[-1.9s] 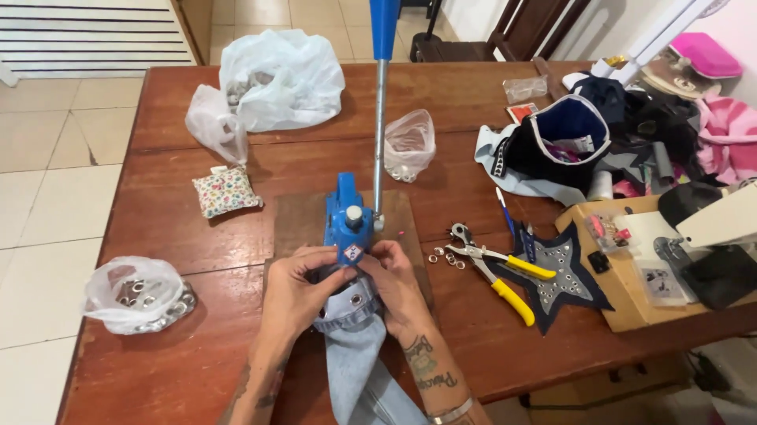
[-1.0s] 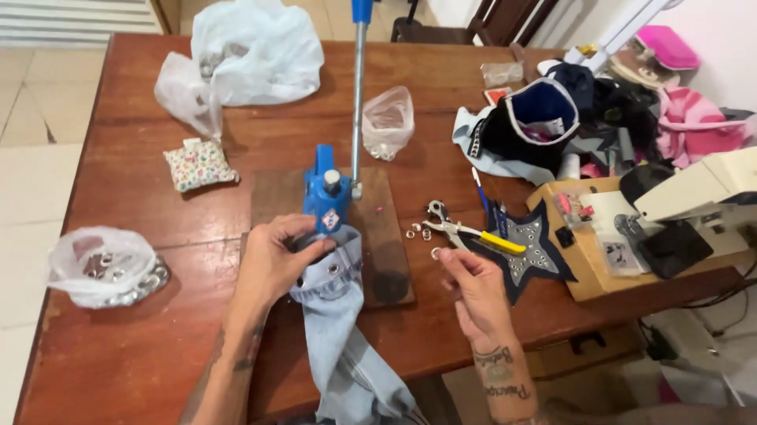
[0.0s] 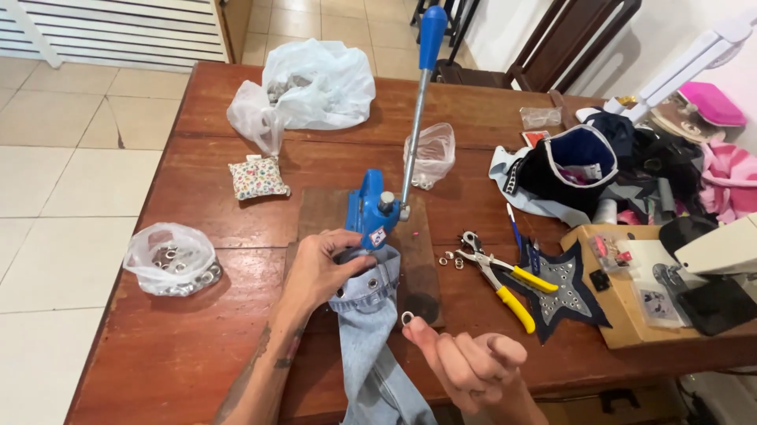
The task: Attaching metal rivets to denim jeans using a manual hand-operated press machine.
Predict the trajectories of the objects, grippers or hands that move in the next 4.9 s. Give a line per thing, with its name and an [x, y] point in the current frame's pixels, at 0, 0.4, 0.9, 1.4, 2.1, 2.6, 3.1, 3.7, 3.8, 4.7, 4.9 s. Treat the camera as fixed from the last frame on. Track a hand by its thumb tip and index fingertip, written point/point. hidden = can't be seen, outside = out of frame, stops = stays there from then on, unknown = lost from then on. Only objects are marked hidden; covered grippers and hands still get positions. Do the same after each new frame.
small metal ring washer: hidden hidden hidden hidden hidden [419, 212] [408, 253] [371, 252] [371, 252] hidden hidden
right hand: [412, 324]/[426, 338] [442, 267]/[447, 270] [472, 250]/[480, 255] [424, 174]/[421, 172] [432, 139]/[427, 133] [426, 210]/[425, 199] [409, 256]/[412, 244] [369, 251]/[372, 240] [368, 250]/[371, 241] [364, 258]/[368, 248] [364, 259]/[372, 252]

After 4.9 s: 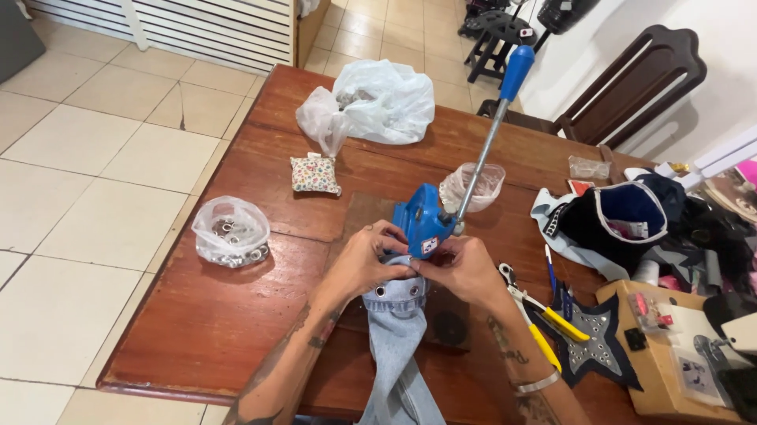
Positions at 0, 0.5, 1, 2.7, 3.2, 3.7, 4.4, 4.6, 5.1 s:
light blue denim jeans: [396, 334] [397, 333] [397, 337] [406, 286] [406, 286] [406, 286] [411, 336] [407, 338] [413, 411]
blue hand press with lever: [426, 221] [426, 221] [426, 221] [439, 230] [416, 247] [488, 227] [442, 224] [424, 227] [424, 227]
left hand: [411, 276]/[412, 255] [410, 275]/[412, 256] [411, 278]/[413, 256] [592, 416]/[505, 411] unknown
right hand: [408, 267]/[416, 262] [405, 266]/[422, 267] [407, 268]/[426, 270] [401, 196]/[412, 197] [405, 202]/[417, 197] [417, 224]/[434, 181] [426, 267]/[427, 276] [423, 270]/[422, 266] [423, 321]/[421, 311]

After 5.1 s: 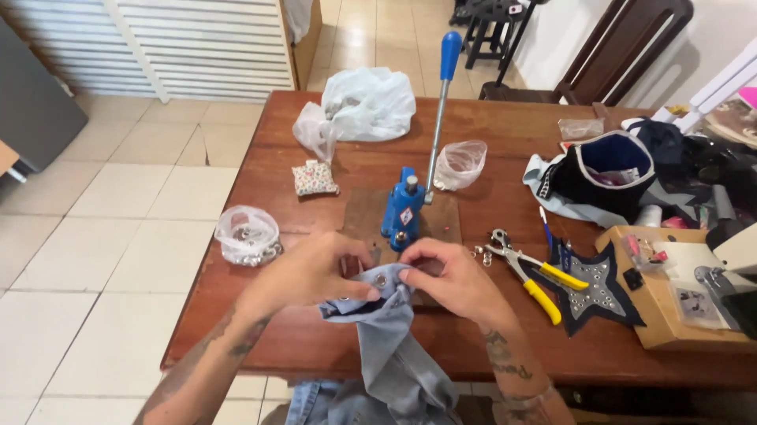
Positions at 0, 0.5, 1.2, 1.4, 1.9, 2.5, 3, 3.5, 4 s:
light blue denim jeans: [386, 333] [398, 345] [398, 369] [394, 377] [391, 357] [401, 352] [413, 359] [398, 360] [373, 385]
left hand: [374, 294]/[369, 273] [344, 267]/[331, 276] [397, 312]/[401, 311] [395, 326]/[399, 325] [390, 330]/[386, 325] [394, 324]/[399, 316] [393, 335]/[400, 323] [384, 327]/[386, 321] [388, 329]/[386, 325]
right hand: [403, 276]/[401, 267] [445, 289]/[444, 281] [426, 322]/[421, 307] [404, 325]/[400, 325] [400, 330]/[406, 327] [409, 323]/[408, 313] [408, 322]/[398, 316] [490, 237]/[486, 228] [247, 227]/[248, 237]

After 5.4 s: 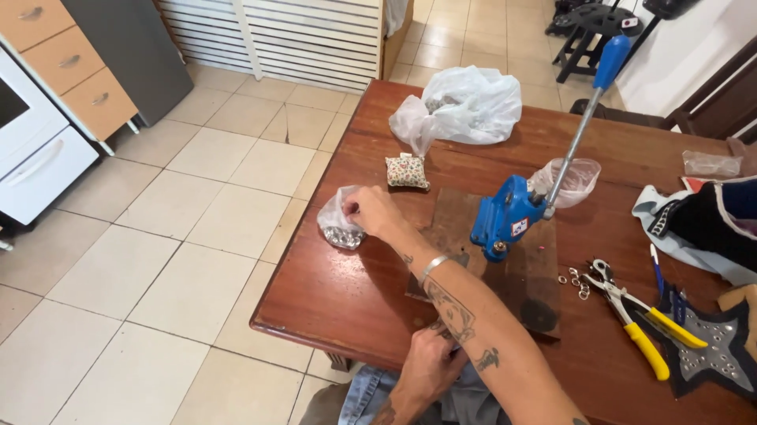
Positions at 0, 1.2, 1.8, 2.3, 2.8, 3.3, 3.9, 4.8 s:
light blue denim jeans: [464, 399] [488, 383] [481, 382] [483, 381] [482, 378] [484, 377] [490, 381] [484, 343]
silver metal eyelet: hidden [522, 269] [493, 248] [380, 223] [369, 216] [489, 273] [499, 247] [499, 251]
left hand: [469, 342]/[459, 351] [471, 340]/[475, 334] [467, 340]/[471, 334] [476, 342]/[477, 339] [474, 343]/[477, 338] [471, 344]/[478, 337] [477, 340]/[479, 336] [500, 265]/[494, 268]
right hand: [349, 222]/[345, 220] [520, 274]/[528, 267] [495, 254]/[499, 251] [392, 236]/[380, 231] [370, 223]/[367, 216] [495, 277]/[487, 271] [494, 256]/[502, 244] [508, 261]/[498, 270]

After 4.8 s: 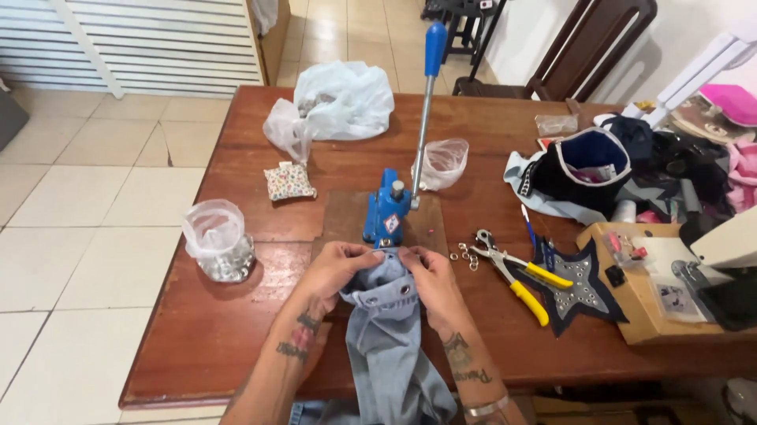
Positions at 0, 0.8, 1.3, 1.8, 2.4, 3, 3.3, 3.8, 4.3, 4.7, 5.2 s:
light blue denim jeans: [388, 336] [383, 315] [381, 311] [384, 306] [385, 297] [385, 301] [386, 305] [386, 311] stops
small metal ring washer: hidden hidden hidden hidden hidden hidden hidden [441, 159] [430, 210] [419, 238] [423, 286]
left hand: [387, 256]/[385, 260] [380, 242]/[373, 248] [377, 242]/[371, 226] [386, 248]/[387, 239] [387, 248]/[388, 238] [389, 249]/[388, 235] [389, 250]/[390, 235] [391, 250]/[390, 236] [391, 251]/[389, 237] [387, 246]/[389, 239] [385, 247]/[387, 237]
right hand: [395, 250]/[389, 260] [393, 237]/[392, 248] [390, 240]/[394, 248] [392, 239]/[392, 249] [443, 160]/[436, 157] [412, 180]/[412, 176] [422, 169]/[421, 162] [438, 163]/[440, 148] [429, 210]/[442, 199] [424, 243]/[429, 235] [427, 282]/[430, 275]

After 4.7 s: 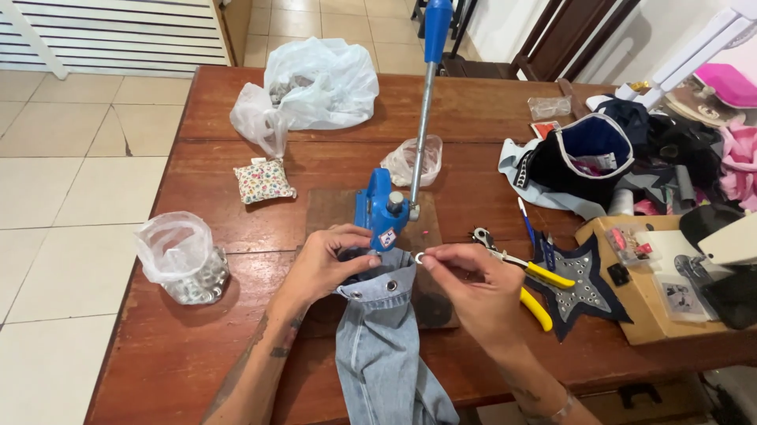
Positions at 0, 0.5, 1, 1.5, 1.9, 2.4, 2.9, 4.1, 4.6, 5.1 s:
small metal ring washer: [420, 257] [426, 314] [434, 375] [397, 278] [382, 252] [376, 251] hidden hidden hidden hidden
right hand: [425, 263]/[431, 254] [432, 312]/[436, 306] [457, 371]/[438, 372] [400, 282]/[413, 272] [381, 250]/[394, 230] [378, 251]/[385, 246] [374, 255]/[384, 236] [369, 261]/[394, 215] [373, 260]/[385, 211] [509, 16]/[455, 26]

